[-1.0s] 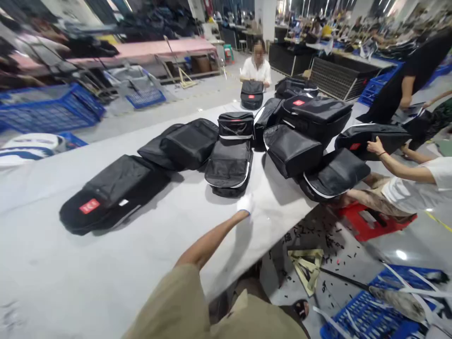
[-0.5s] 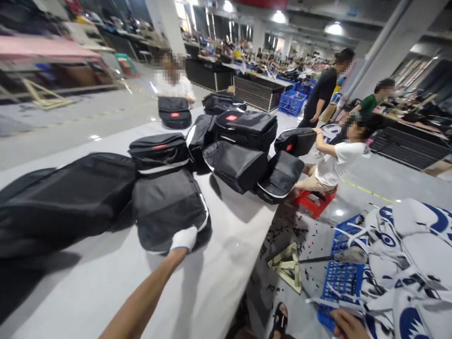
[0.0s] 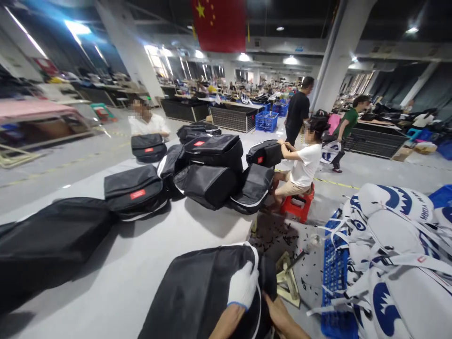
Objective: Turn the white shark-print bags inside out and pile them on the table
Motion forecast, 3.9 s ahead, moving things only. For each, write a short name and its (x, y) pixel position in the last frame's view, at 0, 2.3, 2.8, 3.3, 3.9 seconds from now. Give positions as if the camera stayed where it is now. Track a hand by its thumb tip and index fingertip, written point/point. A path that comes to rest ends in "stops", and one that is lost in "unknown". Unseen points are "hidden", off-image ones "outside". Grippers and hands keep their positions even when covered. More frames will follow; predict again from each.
shark-print bag with black lining: (206, 297) outside outside (303, 315) (331, 224)
right hand: (262, 291)/(262, 292) (128, 322)/(131, 291) (203, 320)/(202, 301) (330, 309)/(325, 292) (329, 237)/(334, 247)

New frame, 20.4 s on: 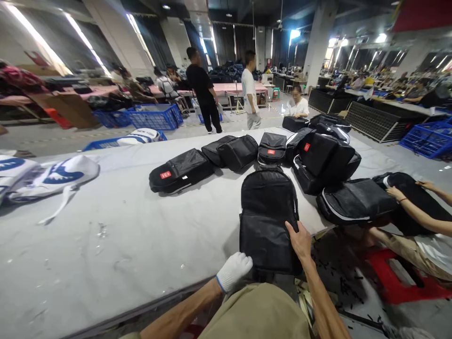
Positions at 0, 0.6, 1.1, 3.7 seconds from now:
shark-print bag with black lining: (269, 222) (283, 223) (277, 225) (307, 269)
left hand: (245, 264)/(249, 263) (267, 228)/(274, 218) (252, 237)/(245, 225) (299, 315)/(302, 317)
right hand: (287, 223)/(291, 227) (313, 233)/(311, 227) (279, 208)/(285, 197) (333, 286)/(333, 277)

